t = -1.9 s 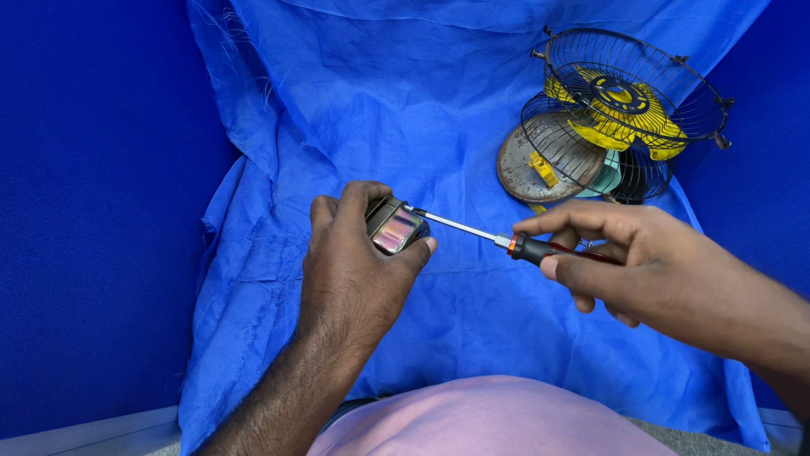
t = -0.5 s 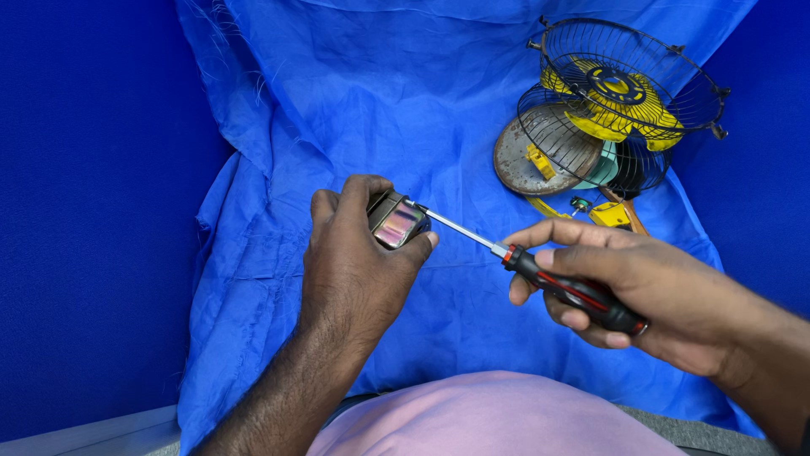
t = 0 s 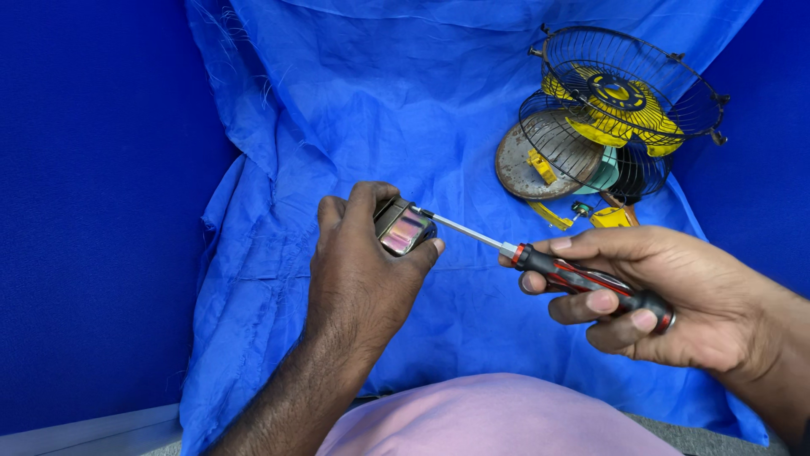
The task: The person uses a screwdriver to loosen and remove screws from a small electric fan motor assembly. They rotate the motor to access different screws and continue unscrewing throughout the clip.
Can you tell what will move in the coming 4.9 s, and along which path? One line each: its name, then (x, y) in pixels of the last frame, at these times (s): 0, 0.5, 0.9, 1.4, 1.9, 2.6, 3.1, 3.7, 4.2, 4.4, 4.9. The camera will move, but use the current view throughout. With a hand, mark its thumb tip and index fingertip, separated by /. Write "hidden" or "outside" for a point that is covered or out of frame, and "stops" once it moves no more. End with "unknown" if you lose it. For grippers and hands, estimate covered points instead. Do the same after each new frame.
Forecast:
small metal fan motor: (401, 227) (397, 233) (397, 224) (402, 229) (406, 229) (428, 225) (421, 228) (426, 226) (434, 230) (436, 227) (389, 250)
black and red screwdriver: (538, 262) (522, 257) (531, 269) (527, 261) (530, 260) (508, 207) (495, 201) (504, 202) (515, 220) (526, 231) (615, 278)
long metal screw: (416, 209) (416, 209) (416, 209) (416, 209) (416, 209) (448, 211) (439, 218) (450, 219) (484, 220) (501, 227) (584, 276)
left hand: (435, 249)/(390, 190) (432, 255)/(386, 195) (432, 247)/(386, 186) (436, 251)/(391, 191) (440, 251)/(396, 190) (454, 257)/(429, 177) (445, 260)/(418, 181) (455, 259)/(420, 180) (461, 264)/(424, 179) (464, 260)/(424, 175) (425, 261)/(365, 211)
right hand: (557, 240)/(524, 276) (521, 261)/(500, 261) (546, 248)/(501, 281) (530, 270)/(517, 275) (539, 293)/(550, 265) (468, 205)/(464, 219) (456, 212)/(459, 224) (470, 218)/(472, 229) (497, 216)/(478, 209) (509, 215)/(492, 207) (597, 263)/(582, 259)

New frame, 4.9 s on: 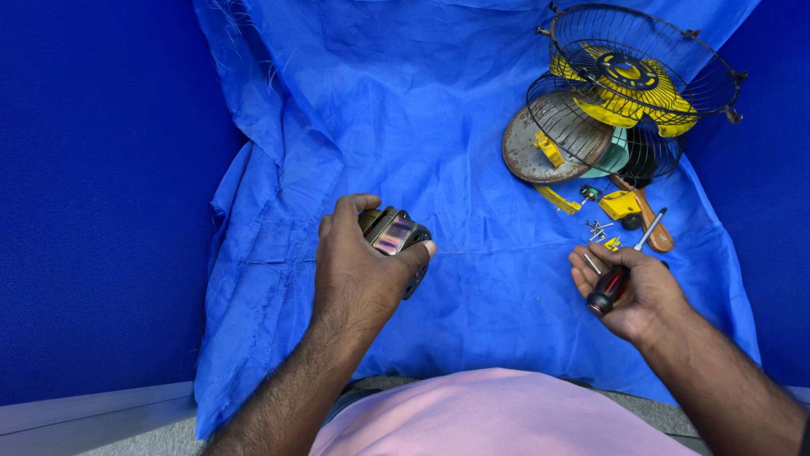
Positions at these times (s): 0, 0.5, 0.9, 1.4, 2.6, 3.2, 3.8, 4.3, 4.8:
small metal fan motor: (395, 238) (423, 259) (425, 264) (422, 270) (420, 260) (439, 223) (464, 215) (467, 187) (416, 203)
black and red screwdriver: (624, 266) (635, 288) (655, 234) (563, 260) (631, 238) (541, 217) (528, 201) (533, 227) (548, 215)
long metal screw: (592, 265) (602, 279) (606, 216) hidden hidden hidden hidden hidden hidden
left hand: (432, 250)/(371, 199) (456, 270)/(401, 223) (458, 275)/(405, 228) (455, 278)/(401, 234) (456, 265)/(402, 227) (461, 225)/(407, 172) (485, 191)/(416, 146) (495, 205)/(429, 138) (448, 228)/(401, 151)
right hand: (606, 251)/(591, 247) (625, 270)/(604, 267) (655, 212)/(633, 196) (545, 283)/(541, 275) (603, 254)/(607, 235) (549, 228)/(531, 212) (520, 181)/(495, 188) (530, 182)/(496, 201) (577, 228)/(566, 251)

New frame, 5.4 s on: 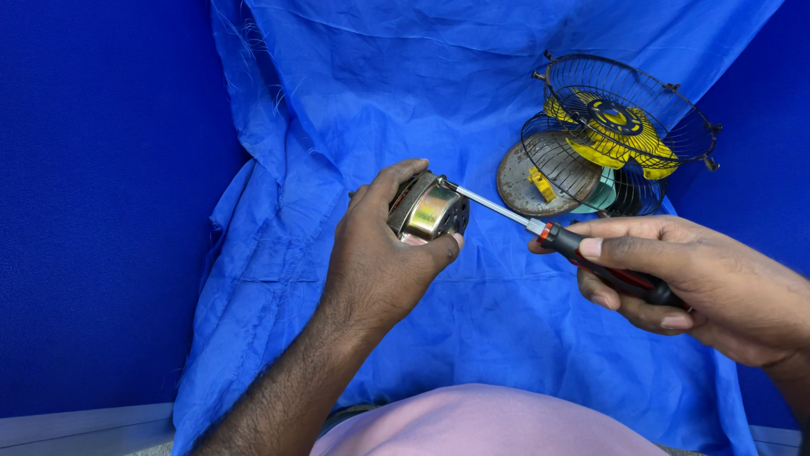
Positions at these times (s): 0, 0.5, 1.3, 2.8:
small metal fan motor: (428, 212) (423, 215) (442, 254) (474, 297)
black and red screwdriver: (559, 238) (553, 253) (562, 275) (523, 248)
left hand: (454, 245)/(420, 165) (444, 253)/(422, 163) (459, 284)/(435, 211) (479, 292)/(474, 272)
right hand: (592, 240)/(556, 257) (596, 250)/(529, 274) (594, 277)/(583, 290) (536, 261)/(535, 240)

